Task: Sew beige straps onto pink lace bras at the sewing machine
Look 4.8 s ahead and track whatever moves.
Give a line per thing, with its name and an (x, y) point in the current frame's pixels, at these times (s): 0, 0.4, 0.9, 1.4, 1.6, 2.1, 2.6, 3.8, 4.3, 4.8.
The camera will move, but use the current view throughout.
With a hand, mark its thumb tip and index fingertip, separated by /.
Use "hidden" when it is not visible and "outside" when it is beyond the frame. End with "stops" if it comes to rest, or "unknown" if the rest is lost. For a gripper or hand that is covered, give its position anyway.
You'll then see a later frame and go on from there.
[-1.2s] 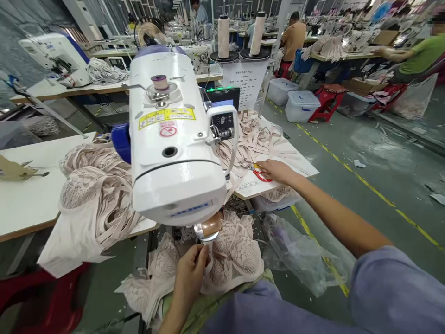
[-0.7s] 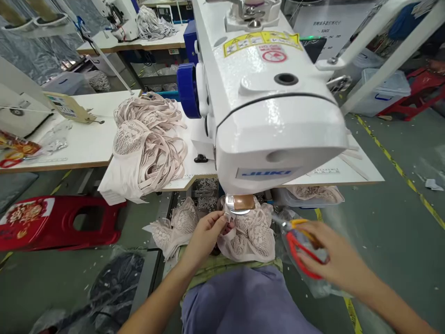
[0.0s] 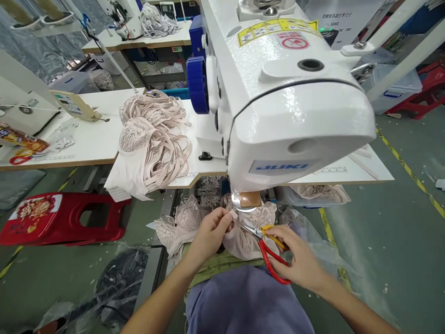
red and yellow scissors: (265, 242) (255, 238) hidden hidden hidden (332, 150) stops
pink lace bra: (247, 232) (246, 232) (252, 230) (249, 231) (256, 235) (262, 219) (254, 228) (260, 215) (261, 220) hidden
left hand: (233, 212)/(229, 226) (234, 214)/(231, 226) (222, 212)/(226, 212) (229, 217)/(230, 220) (264, 230)/(257, 240) (244, 211)/(246, 206) (242, 209)/(242, 198) (241, 205)/(240, 210) (247, 204)/(250, 206) (253, 223)/(258, 210)
right hand: (272, 251)/(263, 235) (258, 243)/(250, 228) unknown

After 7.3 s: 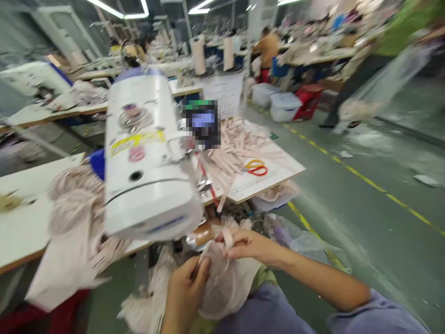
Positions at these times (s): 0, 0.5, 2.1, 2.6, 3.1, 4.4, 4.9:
pink lace bra: (226, 278) (224, 280) (216, 277) (217, 280) (218, 262) (220, 249) (225, 253)
left hand: (207, 260)/(206, 273) (215, 266)/(211, 285) (202, 243)/(209, 236) (201, 243)/(209, 236) (194, 252)/(200, 246) (208, 253)/(204, 238) (213, 251)/(207, 231)
right hand: (229, 264)/(221, 264) (210, 262)/(206, 268) unknown

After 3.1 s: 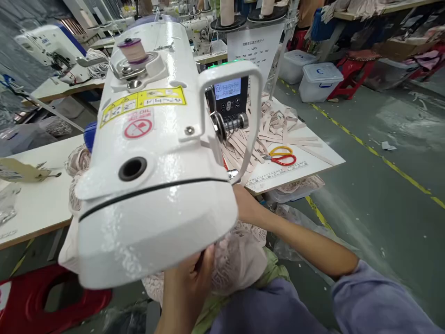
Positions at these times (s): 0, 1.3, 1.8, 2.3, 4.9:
pink lace bra: (236, 260) (240, 248) (246, 253) (244, 252) (211, 270)
left hand: (211, 246)/(217, 239) (228, 252)/(223, 233) (231, 247)/(226, 225) (227, 250)/(221, 229) (140, 247)/(148, 258)

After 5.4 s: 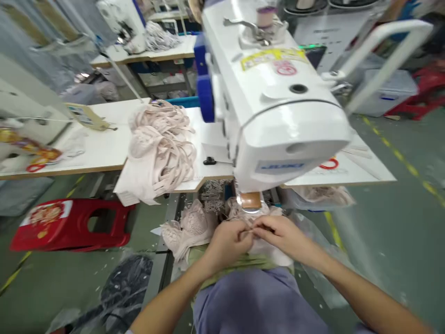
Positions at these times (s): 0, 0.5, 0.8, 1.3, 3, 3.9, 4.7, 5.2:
pink lace bra: (261, 237) (249, 222) (245, 218) (250, 223) (252, 216) (256, 223) (253, 225) (246, 216)
right hand: (248, 226)/(249, 234) (251, 216)/(251, 220) (248, 225)/(243, 230) (257, 239)/(253, 235) (251, 231)/(251, 229) (262, 228)/(261, 225) (265, 225)/(265, 229) (261, 203)/(262, 207)

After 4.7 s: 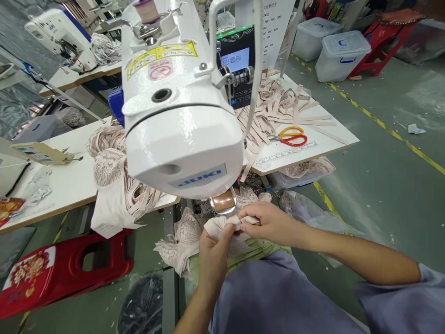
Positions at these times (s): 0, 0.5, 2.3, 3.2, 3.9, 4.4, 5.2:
pink lace bra: (233, 227) (223, 221) (228, 222) (232, 216) (242, 216) (239, 225) (240, 225)
left hand: (229, 223)/(229, 226) (229, 246)/(218, 213) (226, 222)/(224, 198) (229, 223)/(221, 198) (268, 184)/(260, 169) (260, 254)/(246, 224) (236, 223)/(235, 235)
right hand: (243, 225)/(245, 228) (235, 204)/(237, 208) unknown

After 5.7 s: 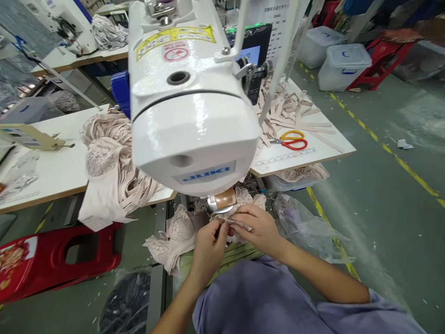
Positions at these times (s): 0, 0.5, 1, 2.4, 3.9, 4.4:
red and yellow scissors: (291, 141) (291, 141) (287, 145) (267, 234) (275, 142) (275, 142)
pink lace bra: (236, 218) (240, 215) (252, 206) (234, 225) hidden hidden
left hand: (228, 222)/(231, 235) (231, 214)/(227, 231) (237, 181)/(234, 181) (222, 225)/(223, 236) unknown
right hand: (233, 223)/(229, 219) (238, 216)/(233, 220) (284, 132)/(284, 130) (263, 236)/(253, 230) unknown

